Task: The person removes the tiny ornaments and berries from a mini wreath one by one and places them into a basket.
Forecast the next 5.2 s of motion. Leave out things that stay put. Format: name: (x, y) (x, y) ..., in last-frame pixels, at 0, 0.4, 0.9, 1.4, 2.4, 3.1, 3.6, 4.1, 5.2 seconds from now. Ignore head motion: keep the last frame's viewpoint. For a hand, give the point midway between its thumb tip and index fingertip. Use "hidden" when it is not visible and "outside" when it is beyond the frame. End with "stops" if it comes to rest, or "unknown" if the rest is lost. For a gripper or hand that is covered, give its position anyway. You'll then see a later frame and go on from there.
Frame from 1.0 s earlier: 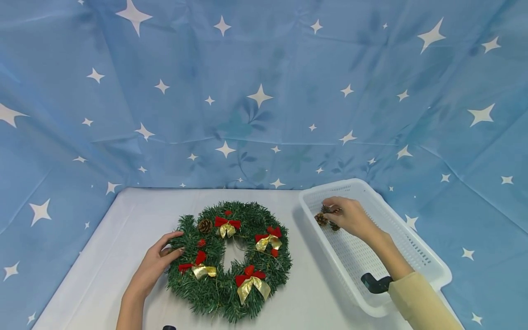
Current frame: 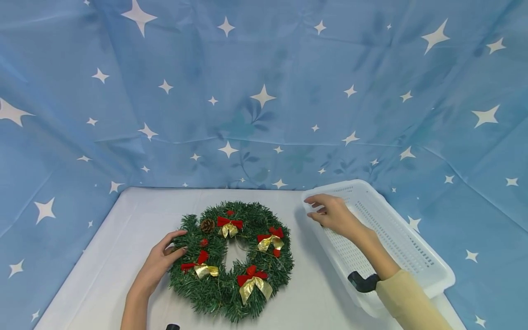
right hand: (311, 209) (300, 207) (287, 211) (276, 213) (250, 219) (233, 223) (223, 223) (212, 227) (207, 230)

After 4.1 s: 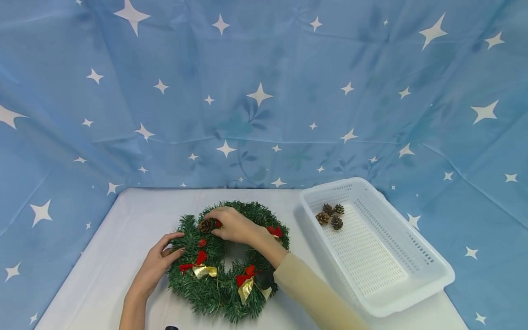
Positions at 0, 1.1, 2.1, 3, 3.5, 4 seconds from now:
small brown pine cone: (206, 225) (204, 228) (204, 225) (220, 219) (231, 215) (241, 210)
right hand: (210, 227) (205, 230) (204, 228) (220, 221) (231, 216) (241, 212)

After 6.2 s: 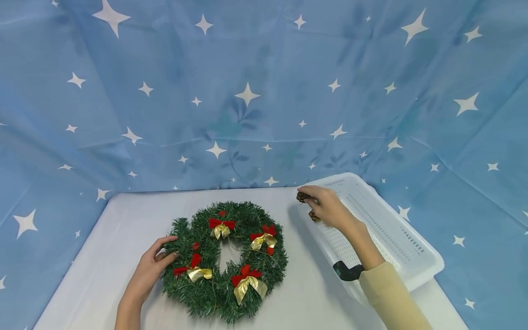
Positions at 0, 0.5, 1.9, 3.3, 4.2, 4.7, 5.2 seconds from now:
small brown pine cone: (303, 196) (318, 197) (344, 208) (341, 213) stops
right hand: (306, 194) (322, 196) (347, 206) (344, 212) (342, 214) (341, 213) (343, 209)

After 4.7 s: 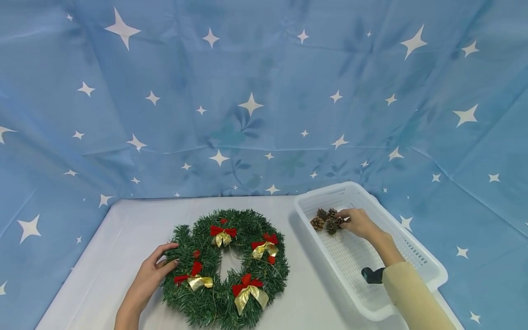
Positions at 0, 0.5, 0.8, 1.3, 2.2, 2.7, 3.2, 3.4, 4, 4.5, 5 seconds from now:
right hand: (343, 221) (345, 218) (341, 216) (335, 216) (324, 227) (318, 234) (306, 244) (300, 247) (287, 255) (278, 257) (275, 260)

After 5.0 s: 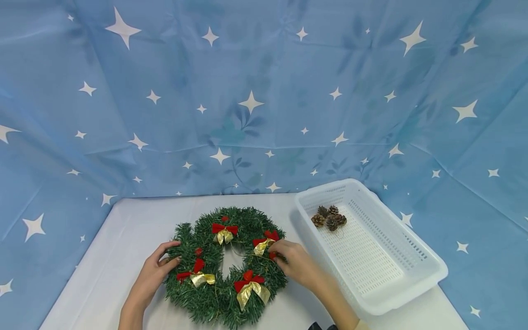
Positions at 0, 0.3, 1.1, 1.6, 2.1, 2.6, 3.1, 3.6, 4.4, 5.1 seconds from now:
small red berry: (272, 256) (273, 256) (274, 257) (277, 256) (283, 250) (288, 244) (301, 235) (311, 227) (324, 219) (326, 218)
right hand: (276, 257) (274, 258) (276, 260) (277, 258) (282, 253) (287, 248) (300, 236) (311, 230) (325, 222) (327, 221)

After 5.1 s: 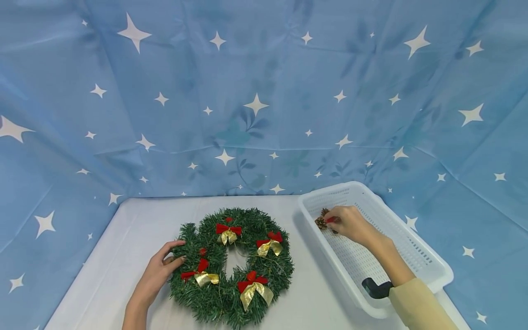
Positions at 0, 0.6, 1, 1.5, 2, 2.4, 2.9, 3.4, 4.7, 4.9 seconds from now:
small red berry: (330, 220) (331, 223) (332, 227) (330, 231) (327, 233) (327, 234) (327, 235) (329, 236) stops
right hand: (331, 223) (331, 228) (331, 232) (329, 238) (328, 240) (329, 240) (329, 240) (330, 239) (306, 220) (299, 220)

